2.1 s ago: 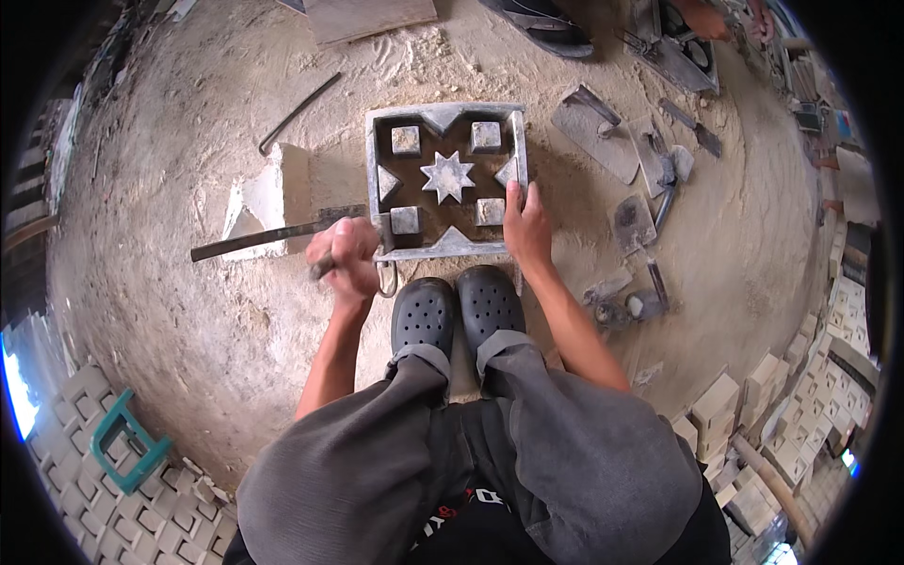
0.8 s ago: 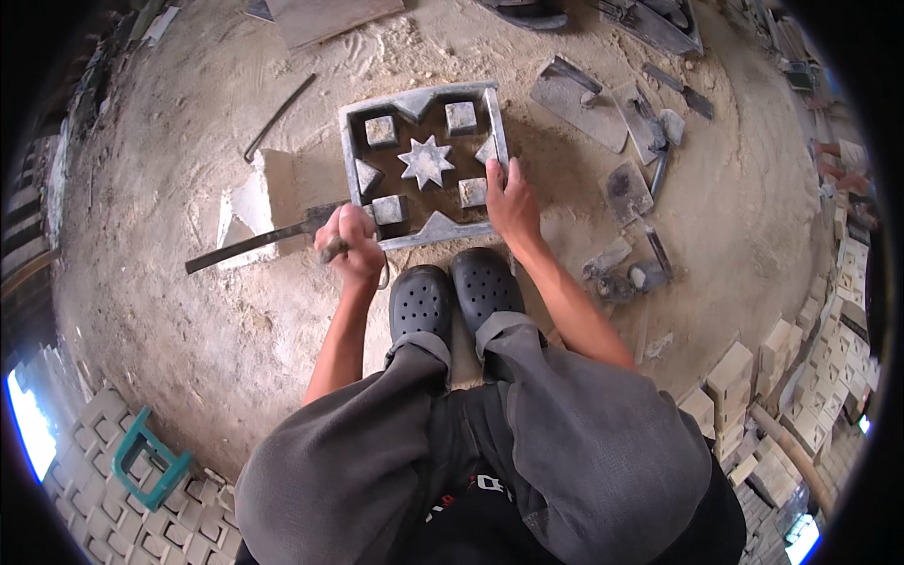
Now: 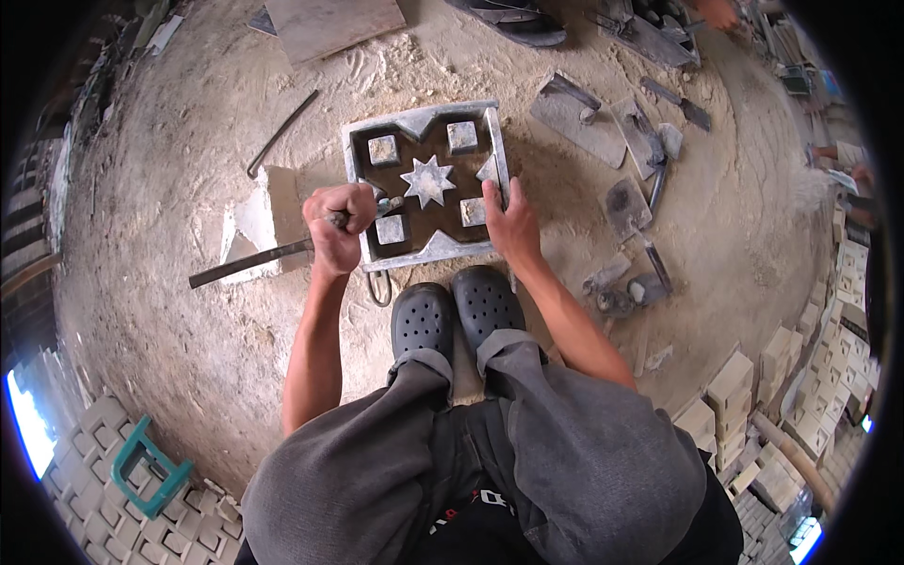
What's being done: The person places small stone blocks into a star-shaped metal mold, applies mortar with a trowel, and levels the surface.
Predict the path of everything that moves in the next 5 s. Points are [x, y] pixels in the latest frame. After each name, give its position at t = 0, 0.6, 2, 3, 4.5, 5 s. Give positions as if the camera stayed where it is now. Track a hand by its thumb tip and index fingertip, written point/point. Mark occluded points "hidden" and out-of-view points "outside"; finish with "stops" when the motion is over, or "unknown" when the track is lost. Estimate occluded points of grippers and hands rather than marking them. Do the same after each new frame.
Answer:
metal tamping rod with teal wrap: [362, 213] [371, 210] [319, 209] [337, 210] [370, 179] [370, 157]
left hand: [309, 233]/[346, 226] [364, 176]/[378, 213] [295, 179]/[302, 220] [322, 179]/[325, 221] [393, 151]/[374, 188] [394, 133]/[388, 171]
right hand: [488, 182]/[504, 192] [491, 187]/[506, 193] [484, 182]/[509, 180] stops

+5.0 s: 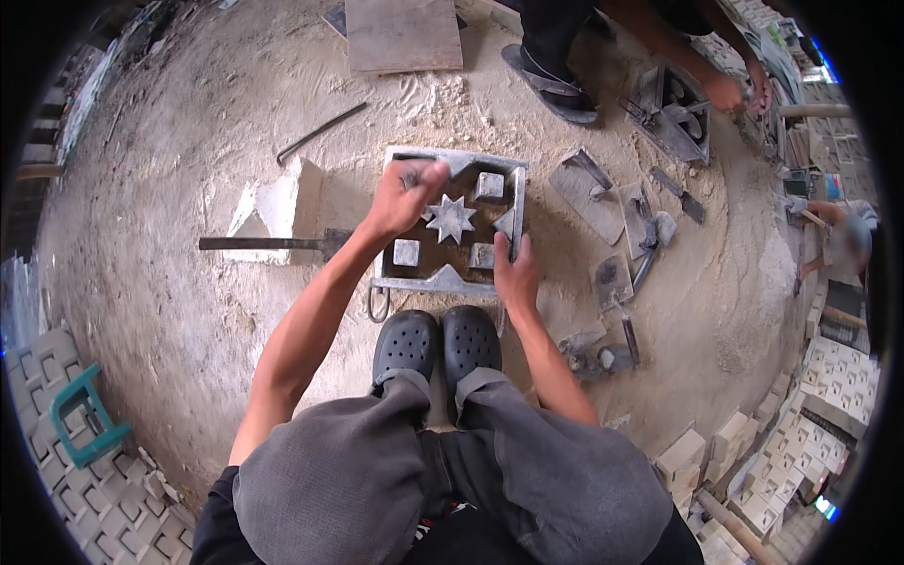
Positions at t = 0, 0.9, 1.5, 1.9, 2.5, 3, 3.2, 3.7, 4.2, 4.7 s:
metal tamping rod with teal wrap: [414, 182] [431, 210] [389, 182] [384, 165] [373, 173] [377, 168] [378, 167] [375, 162] [418, 143] [383, 156]
left hand: [443, 167]/[424, 199] [462, 205]/[426, 221] [411, 145]/[399, 195] [413, 134]/[385, 172] [392, 133]/[381, 174] [393, 130]/[386, 170] [393, 131]/[386, 172] [394, 130]/[384, 170] [437, 119]/[414, 152] [412, 127]/[391, 170]
right hand: [498, 235]/[522, 235] [501, 233]/[515, 239] [499, 238]/[514, 243] [497, 236]/[517, 238] [400, 208]/[408, 175] [402, 203]/[420, 165] [410, 201]/[429, 165] [470, 239]/[502, 205] stops

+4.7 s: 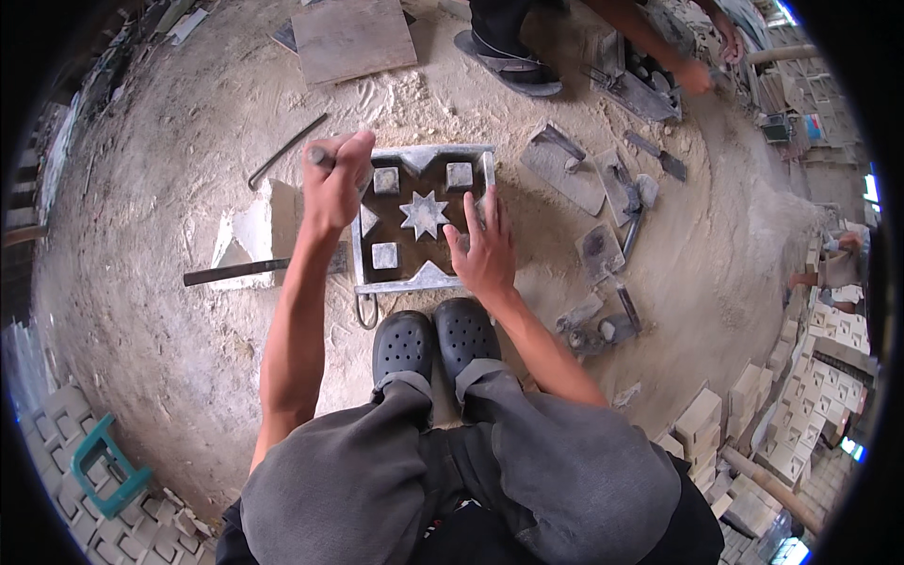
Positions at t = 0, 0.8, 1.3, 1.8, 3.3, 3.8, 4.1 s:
metal tamping rod with teal wrap: [339, 165] [373, 197] [362, 183] [366, 183] [408, 150] [439, 165] [395, 142]
left hand: [362, 131]/[349, 179] [404, 180]/[381, 203] [368, 156]/[362, 188] [374, 156]/[368, 192] [431, 140]/[409, 166] [464, 144]/[438, 166] [420, 133]/[406, 158]

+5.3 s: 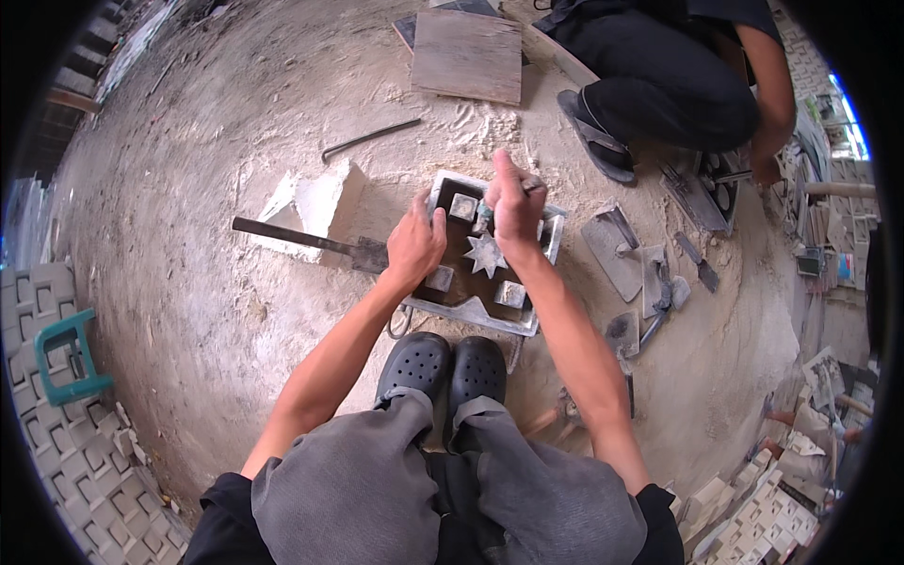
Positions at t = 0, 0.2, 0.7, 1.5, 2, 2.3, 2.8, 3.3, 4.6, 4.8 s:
metal tamping rod with teal wrap: [508, 199] [531, 187] [532, 191] [508, 198] [529, 200] [527, 213] [557, 237] [565, 239] [552, 274] [568, 285]
left hand: [443, 211]/[424, 193] [436, 209]/[422, 195] [435, 209]/[423, 198] [447, 226]/[453, 194] [439, 221]/[448, 190] unknown
right hand: [502, 151]/[504, 200] [545, 135]/[543, 195] [533, 148]/[537, 201] [488, 173]/[506, 201] [508, 174]/[529, 207] [508, 195]/[523, 223] [539, 215]/[551, 249] [553, 220]/[565, 251] [539, 257]/[542, 284] [575, 268]/[571, 296]

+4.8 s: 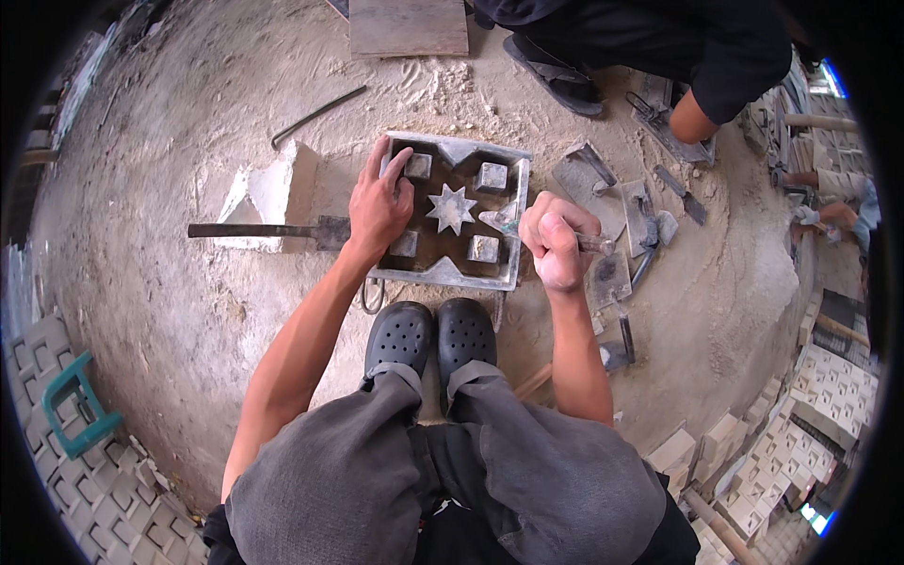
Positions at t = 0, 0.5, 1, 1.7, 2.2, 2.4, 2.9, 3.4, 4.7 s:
metal tamping rod with teal wrap: [545, 233] [545, 234] [524, 235] [524, 236] [516, 242] [513, 234] [529, 227] [522, 214] [470, 245]
right hand: [549, 213]/[550, 245] [558, 237]/[554, 253] [514, 224]/[524, 245] [509, 213]/[527, 244] [502, 218]/[517, 247] [498, 213]/[513, 241] [519, 190]/[525, 230] [507, 179]/[517, 217] [460, 215]/[456, 244]

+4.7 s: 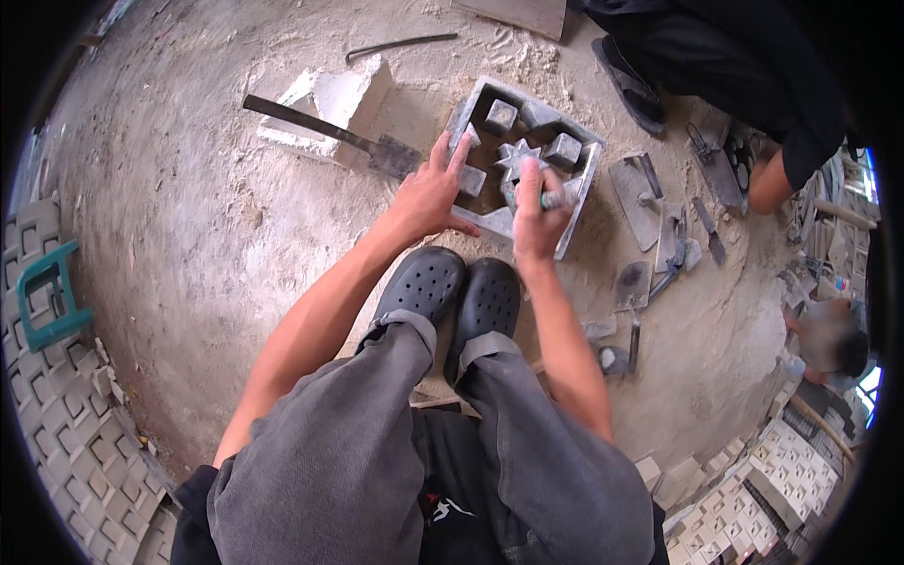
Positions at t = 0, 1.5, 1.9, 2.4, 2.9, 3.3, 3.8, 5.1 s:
metal tamping rod with teal wrap: [537, 198] [539, 182] [541, 173] [641, 213] [595, 234] [587, 236] [596, 234] [550, 201]
left hand: [476, 240]/[463, 137] [473, 236]/[460, 133] [468, 232]/[451, 130] [471, 235]/[453, 130] [468, 234]/[451, 129] [524, 270]/[556, 201] [522, 275]/[551, 210] [501, 243]/[475, 138]
right hand: [536, 166]/[522, 194] [527, 148]/[530, 191] [541, 125]/[529, 171] [701, 181]/[671, 235] [608, 196]/[593, 239] [601, 197]/[580, 228] [621, 203]/[594, 233] [541, 161]/[535, 196]

